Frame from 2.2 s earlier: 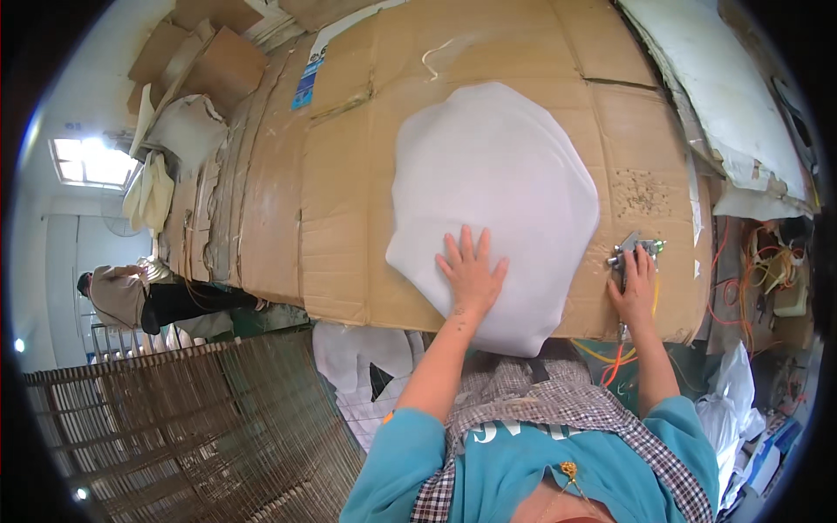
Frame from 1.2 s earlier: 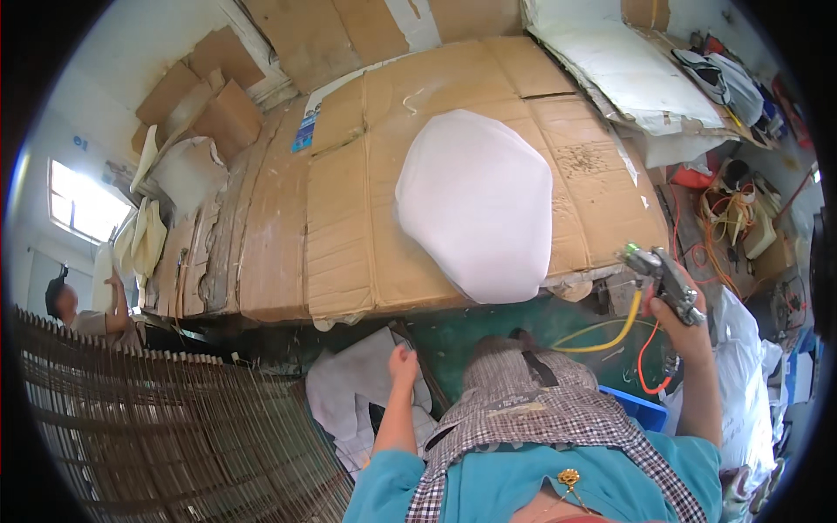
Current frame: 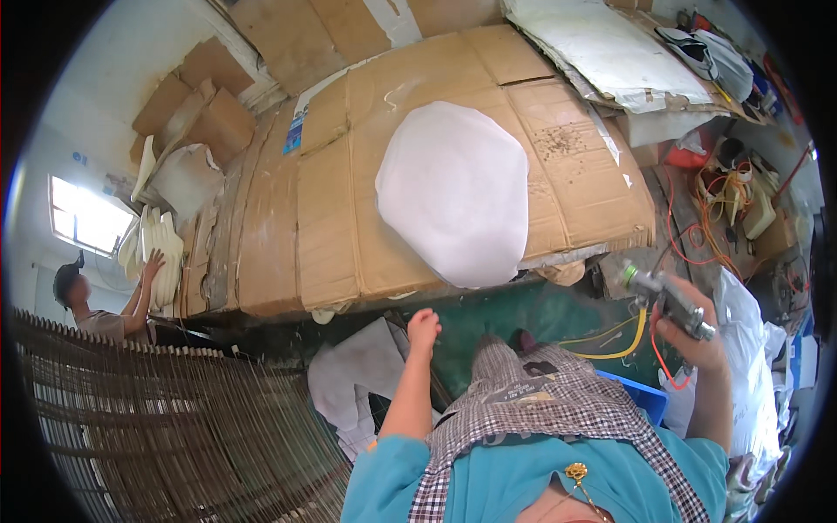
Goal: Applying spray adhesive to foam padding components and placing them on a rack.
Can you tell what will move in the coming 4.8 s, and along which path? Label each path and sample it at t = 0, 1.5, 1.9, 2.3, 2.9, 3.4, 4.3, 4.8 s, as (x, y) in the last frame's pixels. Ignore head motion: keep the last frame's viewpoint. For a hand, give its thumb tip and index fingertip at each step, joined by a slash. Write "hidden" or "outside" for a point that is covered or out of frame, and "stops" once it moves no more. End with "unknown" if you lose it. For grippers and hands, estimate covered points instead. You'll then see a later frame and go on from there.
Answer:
metal spray gun: (670, 299) (671, 248) (669, 264) (681, 268) (675, 310) (657, 339) (681, 336) (688, 334)
white foam padding piece: (454, 192) (447, 193) (447, 172) (331, 326) (326, 404) (323, 393) (333, 394) (328, 401)
left hand: (437, 315)/(435, 311) (436, 267)/(435, 270) (387, 208)/(390, 199) (241, 334)/(245, 302) (244, 401)/(246, 375) (251, 394)/(259, 371) (262, 381)/(274, 368) (266, 393)/(277, 379)
right hand: (661, 326)/(660, 281) (663, 266)/(659, 228) (666, 280)/(658, 244) (669, 295)/(670, 253) (664, 341)/(665, 304) (649, 374)/(649, 327) (661, 375)/(672, 327) (670, 375)/(675, 330)

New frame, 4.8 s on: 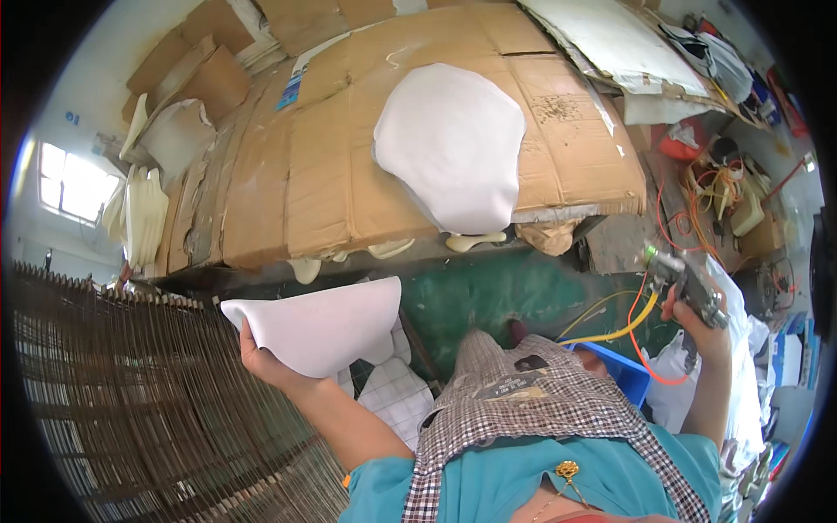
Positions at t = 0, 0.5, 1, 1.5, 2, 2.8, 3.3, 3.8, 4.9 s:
metal spray gun: (687, 282) (660, 184) (546, 136) stops
white foam padding piece: (318, 326) (338, 341) (382, 351) (417, 404) (404, 467) (390, 484) stops
white foam padding piece: (450, 146) (450, 146) (450, 146) (450, 146) (450, 146) (450, 146) (448, 148) (468, 137) (431, 455)
left hand: (248, 321)/(262, 305) (276, 327)/(289, 309) (319, 382)/(316, 366) (389, 485)/(379, 476) outside (412, 360)/(406, 355) (465, 237)/(453, 231) (464, 255)/(459, 251) (447, 510)/(443, 508)
right hand: (676, 311)/(677, 269) (656, 194)/(652, 190) (462, 259)/(458, 265) (392, 364)/(382, 359) (411, 467)/(402, 466) (481, 201)/(478, 188) (475, 205)/(475, 203) (522, 114)/(527, 110) (440, 422)/(440, 420)

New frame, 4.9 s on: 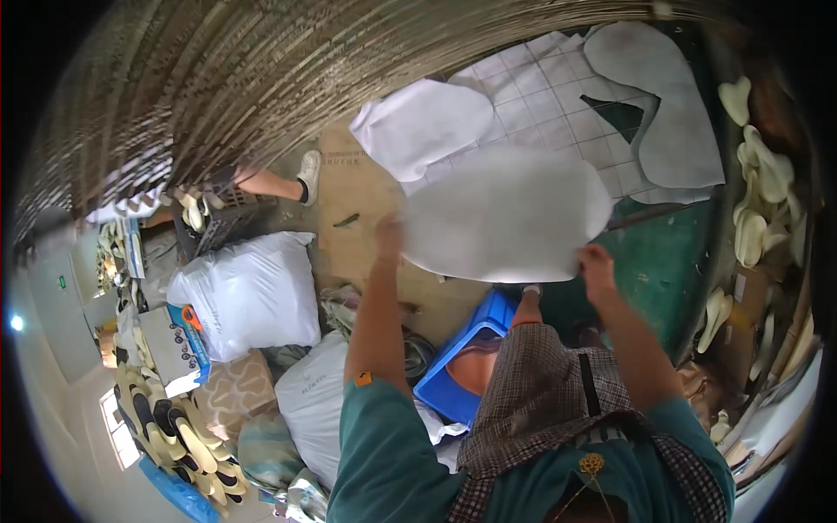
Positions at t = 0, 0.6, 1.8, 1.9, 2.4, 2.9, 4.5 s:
white foam padding piece: (504, 214) (472, 208) (472, 208) (472, 208) (472, 208) hidden hidden
left hand: (387, 225)/(389, 216) (419, 270)/(419, 267) (446, 318)/(446, 317) (479, 303)/(474, 295) (736, 292)/(738, 272) (717, 290)/(714, 272) (763, 373)/(772, 365)
right hand: (574, 254)/(575, 253) (594, 297)/(594, 295) (674, 332)/(677, 334) (740, 371)/(741, 377) (728, 438)/(736, 444) (718, 455)/(729, 456) outside

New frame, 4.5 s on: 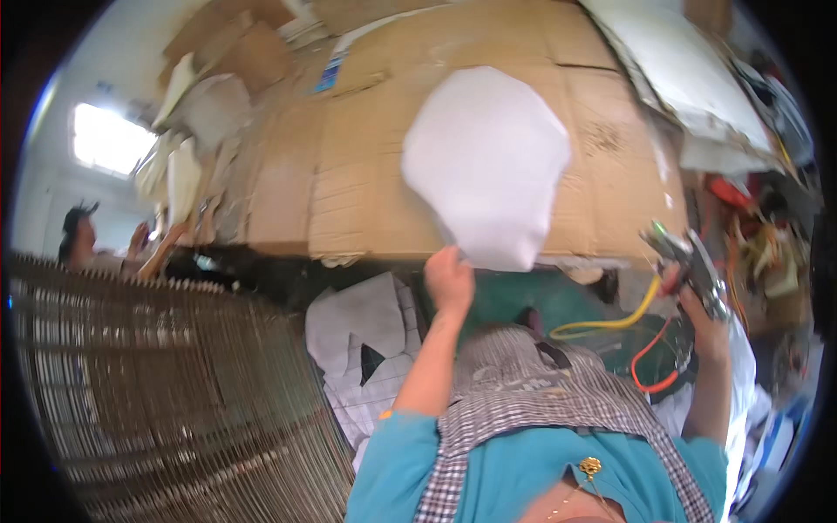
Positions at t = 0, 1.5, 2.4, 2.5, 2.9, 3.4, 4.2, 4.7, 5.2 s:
metal spray gun: (691, 265) (669, 306) (681, 320) (682, 302) (698, 308) (679, 310) (699, 252) (685, 286) (689, 277)
left hand: (466, 265)/(458, 249) (448, 273)/(448, 267) (445, 342)/(445, 339) (445, 343)/(447, 342) (438, 322)/(440, 319) (474, 236)/(461, 225) (466, 227)/(465, 230) (496, 247)/(492, 242) (502, 242)/(494, 234)
right hand: (684, 291)/(680, 263) (672, 312)/(662, 286) (674, 345)/(674, 297) (668, 323)/(670, 275) (686, 325)/(690, 290) (665, 336)/(668, 288) (685, 274)/(688, 241) (672, 307)/(673, 268) (681, 294)/(683, 258)

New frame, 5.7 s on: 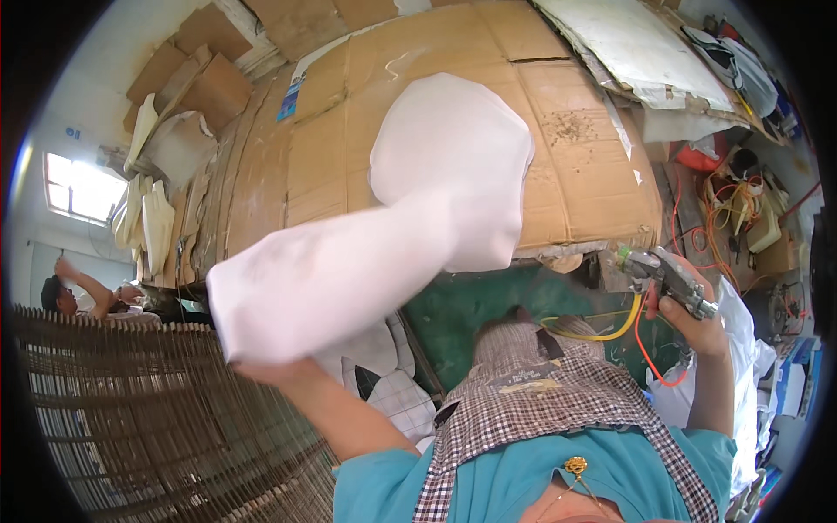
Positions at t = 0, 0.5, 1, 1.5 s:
metal spray gun: (670, 278) (675, 318) (691, 324) (661, 352)
white foam padding piece: (330, 278) (295, 408) (313, 396) (318, 393)
left hand: (248, 312)/(239, 288) (228, 397)/(214, 365) (228, 403)/(225, 375) (244, 385)/(241, 359)
right hand: (664, 300)/(658, 249) (668, 338)/(664, 288) (676, 348)/(676, 323) (646, 377)/(650, 335)

